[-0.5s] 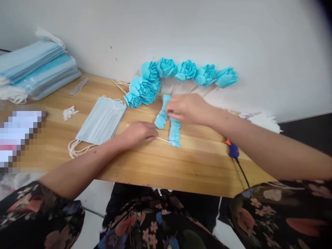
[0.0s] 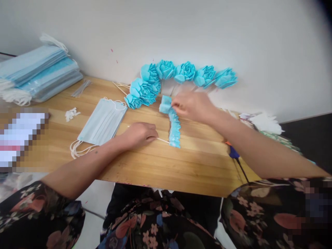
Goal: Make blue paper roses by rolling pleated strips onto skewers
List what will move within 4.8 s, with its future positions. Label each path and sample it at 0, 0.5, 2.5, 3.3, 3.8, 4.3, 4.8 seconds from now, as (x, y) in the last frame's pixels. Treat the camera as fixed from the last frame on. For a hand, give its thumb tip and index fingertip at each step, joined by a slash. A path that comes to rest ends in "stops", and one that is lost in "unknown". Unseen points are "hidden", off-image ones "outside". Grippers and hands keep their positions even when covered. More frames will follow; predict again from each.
pleated blue strip: (172, 116) (170, 94) hidden hidden (171, 94) (168, 95) (165, 98)
left hand: (155, 136)/(155, 141) (155, 136)/(155, 141) (153, 135)/(157, 135) (153, 133)/(153, 133) stops
right hand: (174, 106)/(173, 108) (203, 42)/(198, 43) unknown

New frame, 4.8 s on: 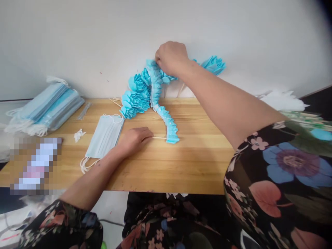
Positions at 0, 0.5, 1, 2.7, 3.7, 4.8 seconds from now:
pleated blue strip: (156, 102) (154, 104) (164, 119) (160, 92) (155, 110) (152, 107)
right hand: (160, 62)/(159, 63) (157, 51)/(148, 50) (160, 83)/(156, 78) (158, 11)/(156, 20) (147, 68)/(142, 69) (183, 116)/(176, 115)

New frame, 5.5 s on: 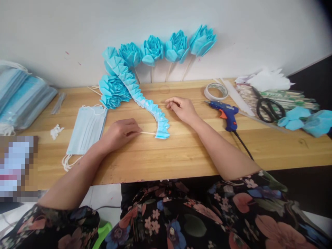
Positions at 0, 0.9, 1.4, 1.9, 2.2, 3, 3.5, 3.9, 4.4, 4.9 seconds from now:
blue hot glue gun: (227, 113) (227, 113) (227, 113) (227, 113) (227, 111) (228, 97) (190, 102) (187, 112) stops

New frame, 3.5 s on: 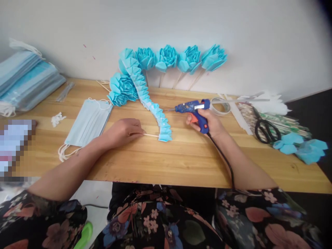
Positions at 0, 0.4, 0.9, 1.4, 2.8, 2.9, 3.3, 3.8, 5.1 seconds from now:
blue hot glue gun: (195, 111) (191, 120) (190, 122) (189, 122) (189, 119) (189, 119) (189, 120) (194, 116) (191, 115)
right hand: (196, 105)/(190, 117) (190, 114)/(186, 126) (186, 118)/(181, 127) (186, 119)/(187, 129) (186, 114)/(186, 127) (186, 115)/(186, 129) (185, 115)/(187, 129) (195, 110)/(190, 122) (194, 106)/(185, 120)

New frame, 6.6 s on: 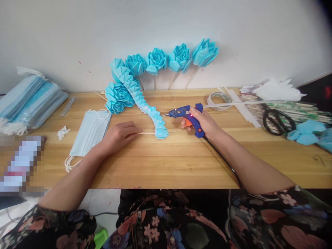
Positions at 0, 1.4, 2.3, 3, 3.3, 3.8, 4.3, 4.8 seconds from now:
pleated blue strip: (141, 102) (151, 115) (151, 115) (151, 115) (151, 115) (151, 115) (151, 117) (152, 118)
wooden skewer: (146, 133) (145, 138) (145, 138) (145, 138) (145, 138) (145, 137) (145, 139) (145, 140)
blue hot glue gun: (188, 115) (183, 122) (182, 124) (183, 124) (189, 117) (187, 118) (186, 120) (193, 111)
left hand: (138, 133)/(142, 134) (139, 136)/(140, 139) stops
right hand: (189, 107)/(183, 119) (182, 118)/(180, 132) (178, 121)/(182, 135) (179, 126)/(183, 135) (188, 112)/(185, 125) (187, 113)/(183, 125) (186, 114)/(182, 126) (199, 95)/(186, 111)

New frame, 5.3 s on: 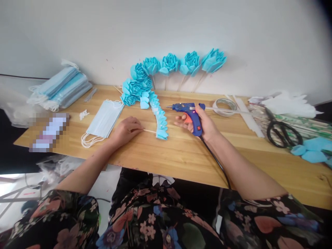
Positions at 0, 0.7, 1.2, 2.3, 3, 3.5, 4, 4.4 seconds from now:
blue hot glue gun: (190, 112) (177, 111) (176, 112) (181, 115) (181, 115) (187, 110) (181, 113) (182, 113)
right hand: (196, 100)/(185, 113) (183, 98)/(172, 111) (183, 99)/(173, 114) (177, 108)/(179, 122) (176, 110)/(181, 125) (187, 102)/(183, 116) (178, 106)/(177, 120) (180, 105)/(178, 118)

